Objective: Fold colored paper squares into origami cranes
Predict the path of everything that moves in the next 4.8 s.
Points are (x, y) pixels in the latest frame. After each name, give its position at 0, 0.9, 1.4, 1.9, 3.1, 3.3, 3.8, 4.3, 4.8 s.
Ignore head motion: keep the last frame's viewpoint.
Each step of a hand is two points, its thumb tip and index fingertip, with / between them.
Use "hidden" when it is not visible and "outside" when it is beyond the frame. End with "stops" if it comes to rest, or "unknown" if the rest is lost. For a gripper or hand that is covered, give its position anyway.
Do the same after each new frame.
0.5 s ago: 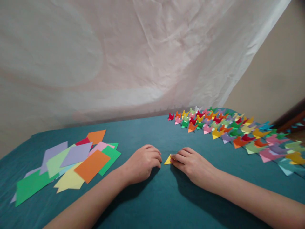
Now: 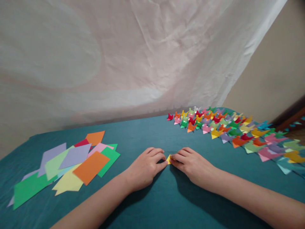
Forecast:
yellow folded origami paper: (169, 160) (170, 160) (170, 160) (167, 159) (164, 153) (164, 155) (163, 158) (164, 159) (163, 156)
left hand: (162, 167)/(170, 165) (164, 168)/(165, 169) (161, 166)/(168, 166) (165, 160)/(165, 163) (166, 162)/(163, 169) (163, 154)/(163, 161) (160, 154)/(160, 158) (162, 156)/(161, 160) (159, 154)/(159, 157)
right hand: (176, 167)/(171, 164) (179, 160)/(172, 161) (174, 161)/(174, 157) (170, 158)/(169, 159) (165, 151)/(166, 157) (165, 151)/(166, 158) (165, 152)/(164, 155) (165, 154)/(164, 156) (166, 156)/(164, 155)

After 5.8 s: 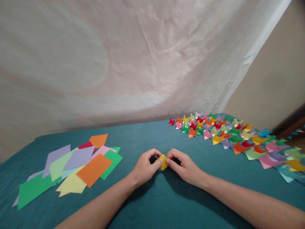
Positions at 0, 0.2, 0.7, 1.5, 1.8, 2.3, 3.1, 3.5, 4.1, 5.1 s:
left hand: (163, 159)/(163, 161) (162, 159)/(163, 159) (161, 157)/(161, 154) (160, 162)/(167, 161) (160, 165)/(168, 163) (161, 165)/(167, 163) (161, 166)/(167, 163) (160, 164)/(167, 160) (165, 164)/(167, 158) (161, 161)/(165, 157)
right hand: (167, 160)/(168, 164) (168, 158)/(168, 163) (169, 157)/(168, 158) (171, 160)/(167, 162) (174, 161)/(167, 164) (175, 168)/(170, 167) (175, 168)/(170, 167) (175, 167)/(170, 166) (174, 167)/(168, 165) (174, 167)/(165, 164)

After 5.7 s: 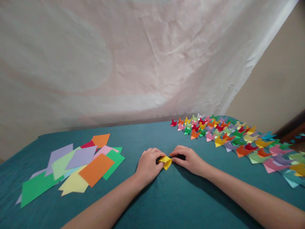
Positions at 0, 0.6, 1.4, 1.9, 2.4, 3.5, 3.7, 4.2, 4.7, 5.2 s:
left hand: (162, 162)/(168, 158) (166, 161)/(168, 156) (167, 161)/(167, 151) (166, 159)/(168, 156) (167, 159)/(170, 157) (168, 164)/(171, 158) stops
right hand: (173, 159)/(170, 158) (170, 159)/(168, 159) (168, 160)/(169, 159) (168, 159)/(169, 158) (168, 160)/(169, 158) (169, 159)/(169, 159) (170, 160)/(169, 159) (173, 161)/(170, 161) (173, 166)/(169, 164) (172, 165)/(171, 165)

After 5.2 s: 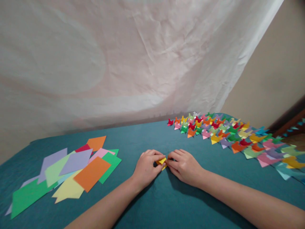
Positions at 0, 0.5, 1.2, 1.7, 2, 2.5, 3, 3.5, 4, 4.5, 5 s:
left hand: (164, 164)/(168, 159) (164, 164)/(168, 160) (164, 165)/(169, 161) (165, 166)/(169, 160) (165, 165)/(169, 160) (164, 167)/(169, 161) (163, 167)/(168, 161) (162, 167)/(169, 162) (160, 169)/(169, 164) (156, 165)/(168, 162) (159, 165)/(168, 164)
right hand: (169, 165)/(168, 165) (169, 167)/(167, 166) (170, 165)/(167, 163) (170, 164)/(167, 162) (170, 164)/(167, 162) (170, 164)/(166, 162) (171, 164)/(168, 163) (174, 163)/(166, 161) (173, 163)/(166, 161) (172, 163)/(166, 162) (167, 171)/(167, 172)

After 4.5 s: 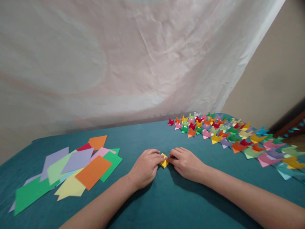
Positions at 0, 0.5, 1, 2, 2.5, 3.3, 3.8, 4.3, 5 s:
left hand: (157, 164)/(168, 161) (160, 165)/(168, 163) (160, 166)/(168, 164) (162, 171)/(166, 170) (160, 173)/(166, 171) (158, 174)/(165, 172) (158, 167)/(165, 165) (158, 165)/(165, 161) (159, 161)/(164, 158)
right hand: (173, 162)/(167, 162) (168, 170)/(167, 171) (174, 164)/(165, 166) (171, 159)/(167, 160) (169, 162)/(168, 163) (169, 168)/(164, 167) (171, 171)/(162, 169) (172, 165)/(162, 162) (168, 161)/(161, 158)

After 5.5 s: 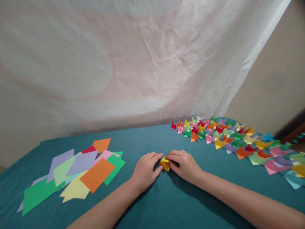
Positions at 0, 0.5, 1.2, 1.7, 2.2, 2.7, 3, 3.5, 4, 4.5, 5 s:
left hand: (162, 167)/(165, 156) (162, 166)/(163, 154) (162, 168)/(165, 155) (162, 167)/(165, 154) (163, 159)/(167, 159) (166, 160)/(167, 159) (167, 161)/(167, 158) (167, 161)/(167, 158) (164, 162)/(167, 158) (165, 162)/(167, 159) (165, 164)/(168, 158)

